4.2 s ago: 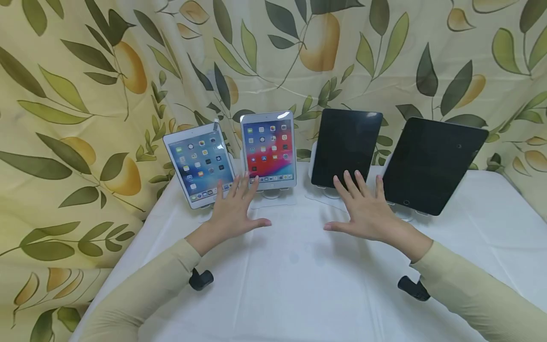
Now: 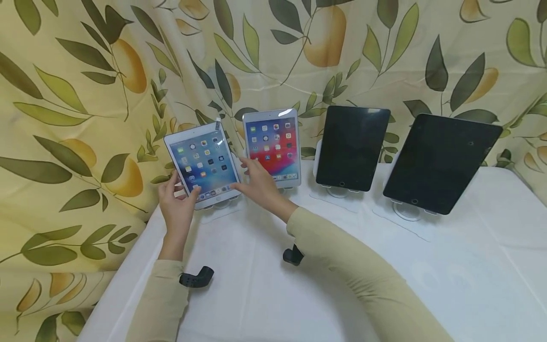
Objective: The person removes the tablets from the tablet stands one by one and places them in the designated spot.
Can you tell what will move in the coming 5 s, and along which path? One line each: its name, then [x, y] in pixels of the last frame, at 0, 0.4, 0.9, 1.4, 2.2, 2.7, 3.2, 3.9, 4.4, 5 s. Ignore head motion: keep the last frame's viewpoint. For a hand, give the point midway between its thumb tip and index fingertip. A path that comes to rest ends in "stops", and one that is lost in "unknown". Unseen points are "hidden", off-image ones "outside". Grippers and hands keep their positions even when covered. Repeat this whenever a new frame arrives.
white tablet with blue screen: [203, 164] [203, 164] [203, 164] [203, 166] [206, 166] [209, 167] [218, 175] [236, 199] [253, 215] [263, 233]
left hand: [198, 179] [201, 181] [198, 183] [194, 184] [192, 182] [193, 181] [199, 187] [217, 201] [234, 212] [245, 229]
right hand: [243, 170] [240, 169] [240, 168] [243, 167] [246, 167] [253, 170] [263, 180] [276, 199] [292, 216] [300, 237]

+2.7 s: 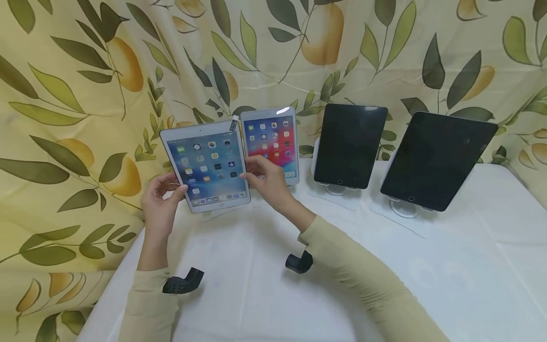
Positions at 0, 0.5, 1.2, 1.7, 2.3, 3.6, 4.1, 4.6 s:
white tablet with blue screen: [208, 166] [217, 174] [235, 197] [252, 213] [262, 232] [241, 243] [237, 245] [236, 246]
left hand: [191, 180] [197, 186] [216, 200] [232, 211] [244, 228] [229, 239] [224, 241] [233, 232]
right hand: [251, 169] [262, 179] [275, 198] [290, 214] [299, 235] [276, 247] [273, 247] [278, 232]

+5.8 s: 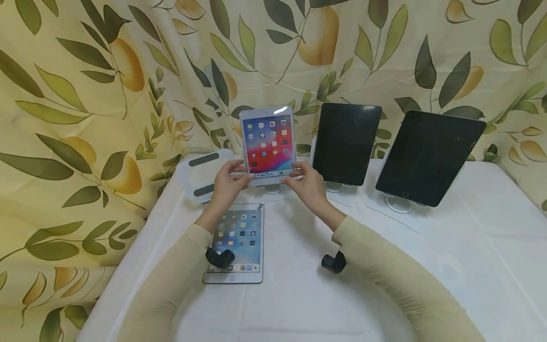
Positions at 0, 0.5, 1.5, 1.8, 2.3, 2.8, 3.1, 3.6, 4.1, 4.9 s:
white tablet with red screen: [268, 146] [268, 146] [268, 146] [269, 147] [276, 150] [285, 159] [292, 167] [303, 187] [307, 207] [303, 228]
left hand: [258, 167] [261, 152] [258, 150] [257, 149] [262, 151] [269, 160] [275, 168] [284, 184] [290, 201] [286, 220]
right hand: [296, 173] [301, 157] [302, 146] [303, 146] [310, 148] [322, 157] [329, 167] [340, 185] [346, 204] [337, 224]

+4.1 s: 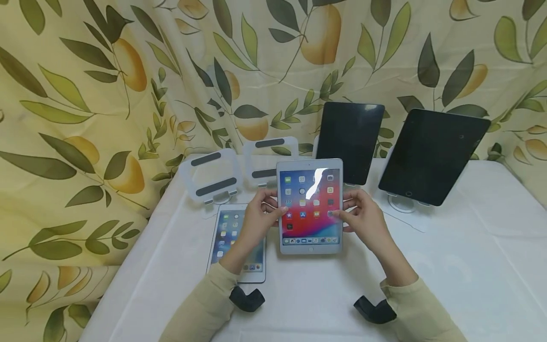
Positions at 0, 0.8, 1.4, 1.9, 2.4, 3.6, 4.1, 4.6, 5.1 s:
white tablet with red screen: [309, 206] [306, 227] [303, 235] [302, 239] stops
left hand: [293, 200] [289, 219] [287, 226] [287, 232] [290, 226] [333, 178] [332, 151] [333, 142] [333, 143]
right hand: [349, 203] [340, 224] [337, 233] [334, 237] [335, 232] [376, 188] [385, 166] [384, 150] [381, 149]

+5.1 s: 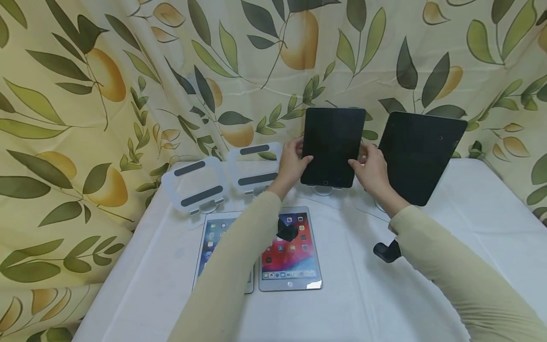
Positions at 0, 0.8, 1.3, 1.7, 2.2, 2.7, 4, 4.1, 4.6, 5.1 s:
black tablet: [332, 147] [337, 149] [342, 151] [351, 162] [364, 185] [364, 208] [357, 233] [356, 235] [351, 238] [351, 239]
left hand: [318, 147] [317, 148] [319, 152] [327, 164] [339, 185] [342, 207] [336, 230] [335, 231] [333, 233] [330, 233]
right hand: [365, 152] [369, 153] [377, 154] [388, 165] [404, 187] [404, 203] [390, 230] [389, 229] [383, 231] [381, 227]

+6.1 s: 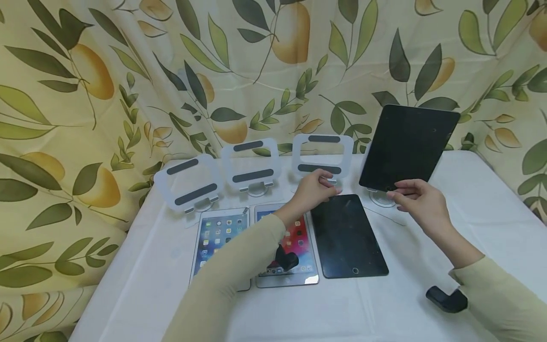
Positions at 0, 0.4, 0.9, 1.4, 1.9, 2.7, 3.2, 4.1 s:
black tablet: [408, 150] [408, 150] [408, 150] [408, 151] [413, 154] [410, 166] [415, 185] [431, 233]
left hand: [345, 183] [363, 163] [381, 154] [385, 150] [387, 147] [379, 156] [385, 176] [404, 221]
right hand: [402, 189] [429, 171] [456, 155] [445, 153] [446, 160] [450, 171] [459, 186] [471, 227]

